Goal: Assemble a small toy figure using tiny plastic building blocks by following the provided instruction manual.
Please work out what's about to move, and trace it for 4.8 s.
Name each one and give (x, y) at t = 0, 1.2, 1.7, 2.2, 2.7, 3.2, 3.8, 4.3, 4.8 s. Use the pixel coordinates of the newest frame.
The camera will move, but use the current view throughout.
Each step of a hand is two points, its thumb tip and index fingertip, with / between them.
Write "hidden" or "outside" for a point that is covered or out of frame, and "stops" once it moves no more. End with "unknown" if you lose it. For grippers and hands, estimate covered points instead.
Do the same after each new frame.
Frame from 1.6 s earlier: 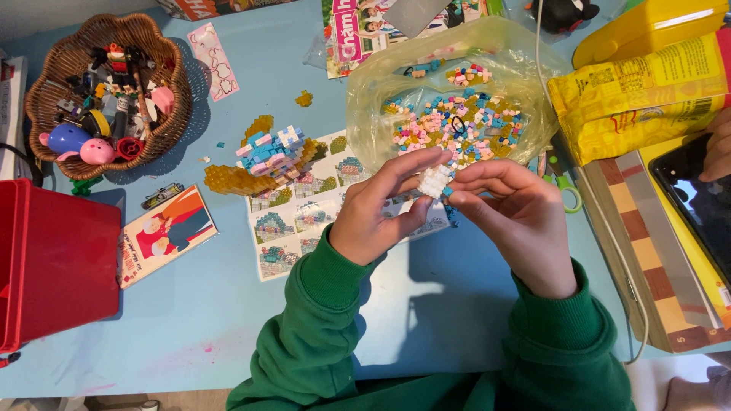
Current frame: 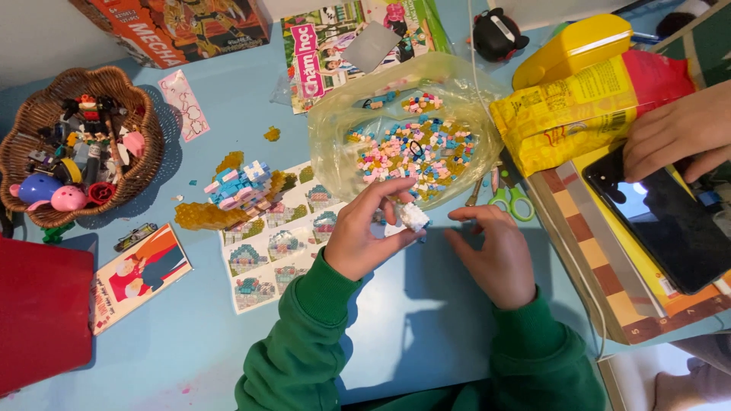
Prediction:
left hand: (418, 229)/(411, 181) (381, 209)/(386, 193) (378, 212)/(377, 195) (383, 221)/(381, 203) stops
right hand: (453, 233)/(454, 217) (671, 179)/(673, 161) unknown

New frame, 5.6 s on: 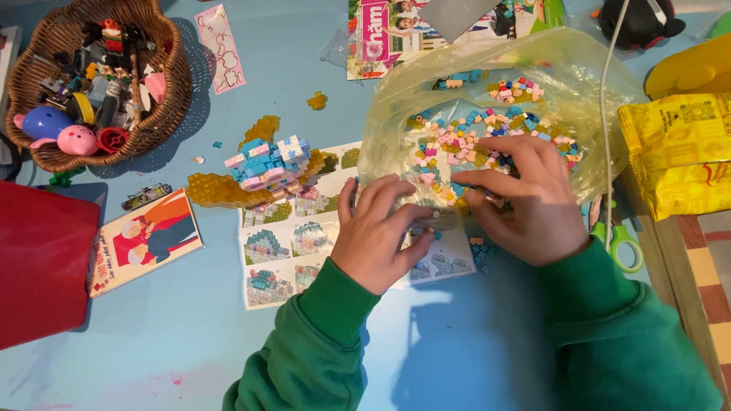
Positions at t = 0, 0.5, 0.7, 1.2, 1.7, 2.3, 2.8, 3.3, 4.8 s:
left hand: (430, 237)/(425, 216) (429, 240)/(422, 220) (428, 241)/(420, 219) (429, 241)/(422, 221) (428, 239)/(421, 220) (414, 211)/(414, 186) (410, 204)/(416, 187) (393, 196)/(398, 179) (403, 206)/(386, 152)
right hand: (475, 191)/(460, 179) (464, 174)/(446, 155) (454, 170)/(428, 156) (451, 163)/(428, 151) (423, 153)/(432, 156) (451, 187)/(442, 181) (500, 161)/(506, 157) (487, 169)/(495, 161) (483, 183)/(524, 140)

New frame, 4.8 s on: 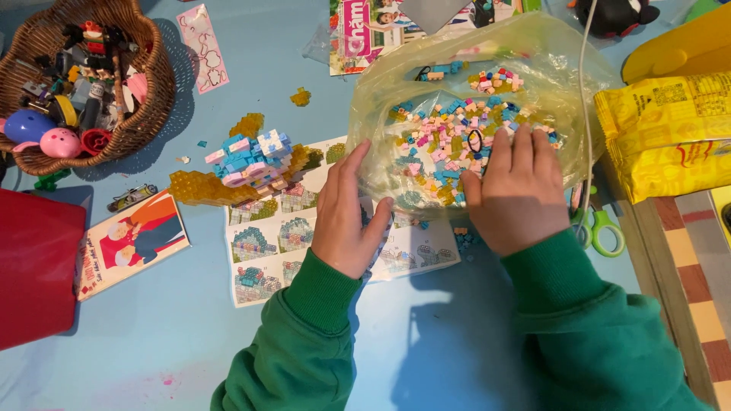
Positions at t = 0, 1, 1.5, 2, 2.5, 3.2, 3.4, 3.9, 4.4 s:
tiny teal block: hidden hidden hidden hidden hidden hidden hidden (459, 254) (473, 260)
left hand: (385, 199)/(365, 145) (386, 200)/(368, 145) (377, 206)/(371, 156) (371, 197)/(369, 164) (417, 230)/(432, 218) (340, 224)/(353, 213) (330, 239)/(345, 229) (334, 252)/(349, 240) (335, 255)/(349, 247)
right hand: (465, 174)/(503, 130) (497, 175)/(487, 165) (498, 165)/(487, 140) (494, 182)/(471, 194) (492, 212)/(497, 207) (475, 234)/(464, 238) (483, 240)/(469, 239) (470, 259)/(462, 253) (487, 266)/(460, 258)

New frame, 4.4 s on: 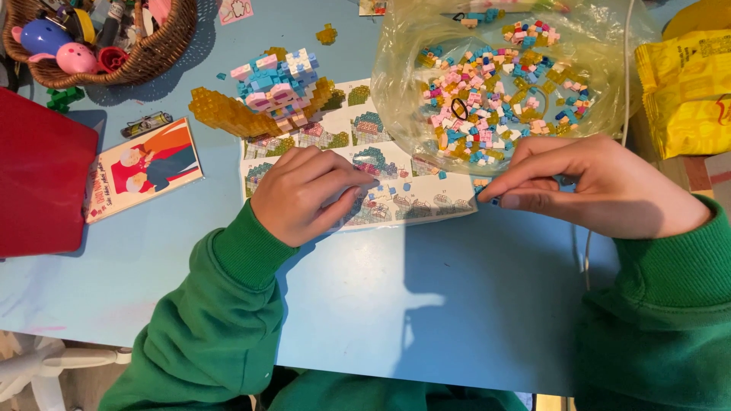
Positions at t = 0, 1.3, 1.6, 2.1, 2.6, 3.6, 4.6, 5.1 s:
tiny teal block: (495, 201) (447, 194) (446, 195) (445, 194) (452, 191) hidden hidden hidden
left hand: (355, 187)/(368, 181) (338, 199)/(341, 174) (324, 217)/(311, 157) (311, 222)/(306, 159) (274, 211)/(283, 165) (260, 202)/(254, 188) (256, 203)/(251, 196) (255, 203)/(250, 196)
right hand: (509, 207)/(481, 199) (452, 204)/(448, 188) (451, 204)/(446, 190) (452, 203)/(446, 188) (457, 200)/(455, 182) (592, 94)/(614, 66) (617, 107)/(652, 50) (555, 148)/(552, 149)

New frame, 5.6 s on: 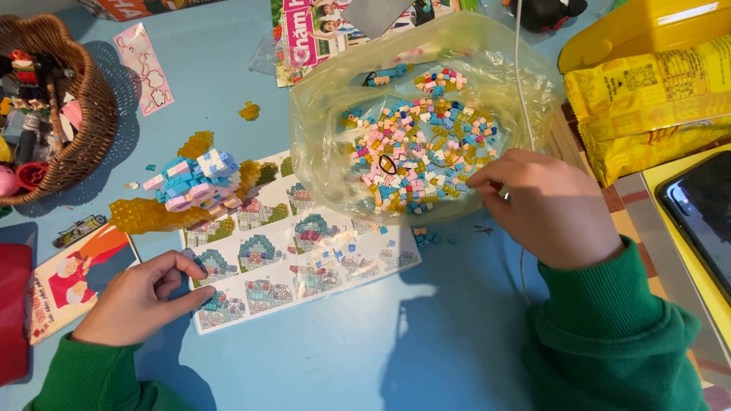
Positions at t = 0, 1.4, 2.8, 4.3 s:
right hand: (486, 187)/(479, 188) (481, 173)/(480, 173) (457, 188)/(455, 172) (457, 163)/(449, 158)

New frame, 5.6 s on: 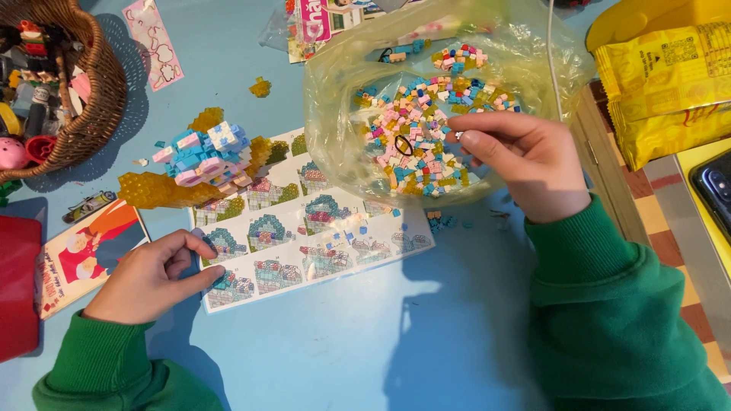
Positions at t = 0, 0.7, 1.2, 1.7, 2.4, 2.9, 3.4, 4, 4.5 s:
left hand: (217, 271)/(209, 264) (216, 271)/(210, 262) (217, 271)/(210, 264) (218, 272)/(211, 263) (217, 271)/(210, 264) (217, 272)/(210, 263) (217, 272)/(210, 263) (218, 273)/(210, 266) (367, 249)/(373, 227)
right hand: (467, 139)/(456, 121) (485, 140)/(470, 124) (485, 142)/(465, 140) (472, 129)/(467, 118) (470, 149)/(476, 133) (442, 180)/(434, 170) (448, 200)/(444, 183) (429, 196)/(424, 166) (429, 183)/(431, 170)

